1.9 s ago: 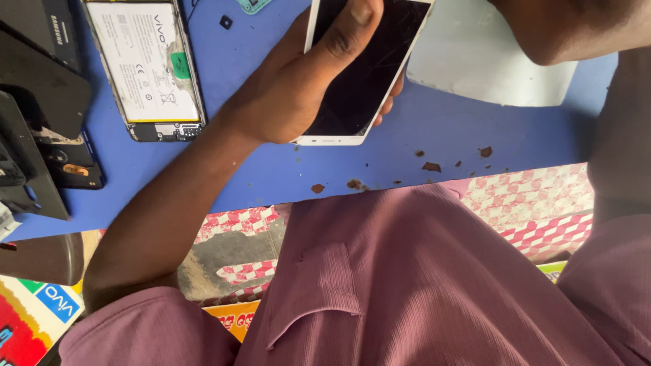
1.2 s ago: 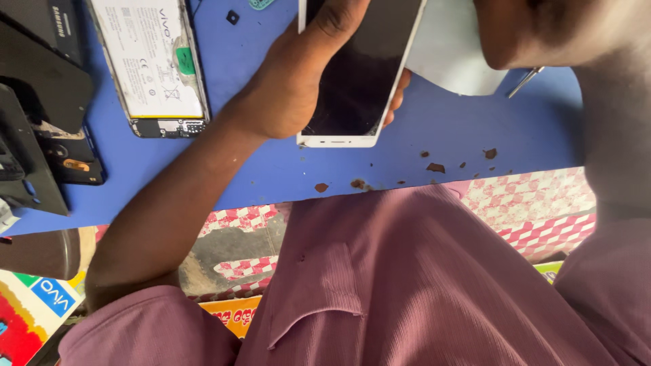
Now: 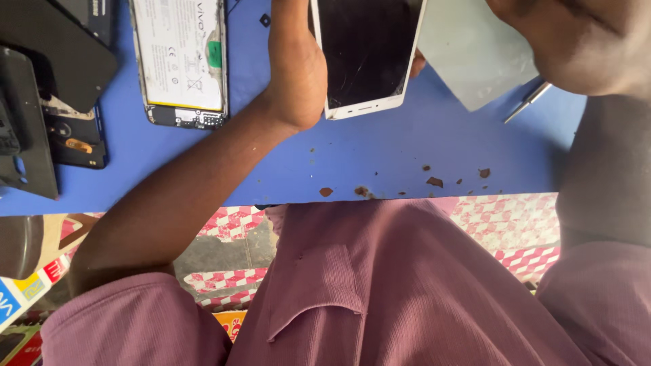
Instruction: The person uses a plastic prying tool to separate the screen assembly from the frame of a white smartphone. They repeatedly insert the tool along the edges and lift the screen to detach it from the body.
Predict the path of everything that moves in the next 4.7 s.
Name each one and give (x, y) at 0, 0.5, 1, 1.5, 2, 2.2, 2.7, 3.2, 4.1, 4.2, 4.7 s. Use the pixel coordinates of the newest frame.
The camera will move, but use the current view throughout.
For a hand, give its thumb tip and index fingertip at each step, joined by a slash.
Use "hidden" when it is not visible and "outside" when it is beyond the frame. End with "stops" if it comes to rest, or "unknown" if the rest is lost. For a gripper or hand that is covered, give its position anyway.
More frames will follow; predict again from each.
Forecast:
white smartphone with cracked screen: (368, 41) (352, 35) (349, 26) (347, 30) (342, 31) (344, 30) (356, 29) (367, 15) (378, 9) (377, 7) (382, 6)
pale gray plastic prying sheet: hidden (407, 68) (385, 66) (385, 65) (377, 66) (376, 65) (374, 64) (373, 51) (381, 50) (380, 45) (374, 50)
left hand: outside/(402, 43) outside outside/(344, 13) outside/(358, 25) outside/(368, 15) outside/(369, 22) outside/(357, 20) outside/(339, 22) (340, 8)/(343, 27) (340, 9)/(342, 27) (348, 12)/(347, 27)

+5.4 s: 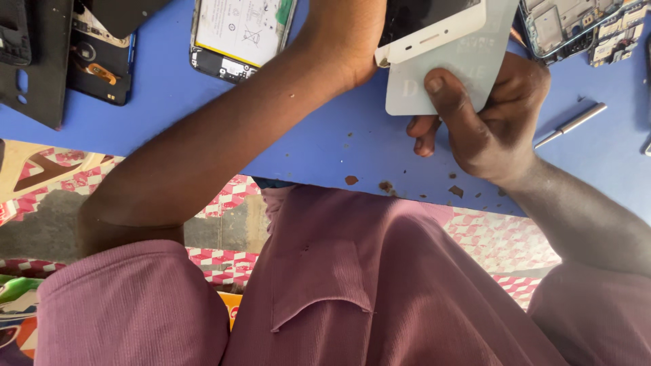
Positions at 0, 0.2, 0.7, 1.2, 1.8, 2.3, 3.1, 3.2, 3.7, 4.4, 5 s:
white smartphone with cracked screen: (429, 10) (434, 16) (426, 13) (417, 10) (423, 13) (434, 42) (477, 60) (475, 56) (482, 74) (490, 82) (484, 84)
pale gray plastic prying sheet: (460, 49) (466, 45) (451, 58) (489, 37) (551, 44) (582, 65) (582, 84) (573, 82) (574, 106) (573, 119) (557, 117)
right hand: (436, 69)/(419, 86) (444, 59)/(425, 73) (418, 84)/(406, 104) (438, 82)/(432, 80) outside/(577, 6) outside/(625, 1) (596, 15)/(597, 18) (578, 29)/(585, 22) (554, 51)/(553, 35) (540, 60)/(545, 44) (530, 68)/(536, 59)

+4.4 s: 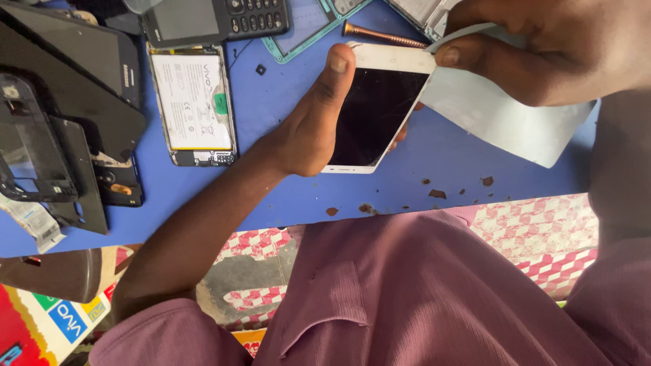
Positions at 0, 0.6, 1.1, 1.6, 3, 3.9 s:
white smartphone with cracked screen: (378, 108) (375, 111) (368, 101) (367, 96) (338, 87) (352, 100)
pale gray plastic prying sheet: (503, 102) (499, 100) (478, 90) (438, 85) (451, 38) hidden
left hand: (332, 55)/(415, 81) (332, 59)/(410, 70) (312, 27)/(403, 82) (282, 25)/(396, 51) (253, 8)/(390, 41) (269, 36)/(396, 75)
right hand: (445, 61)/(446, 44) (452, 64)/(456, 54) (448, 42)/(456, 53) (447, 4)/(454, 48) outside unknown

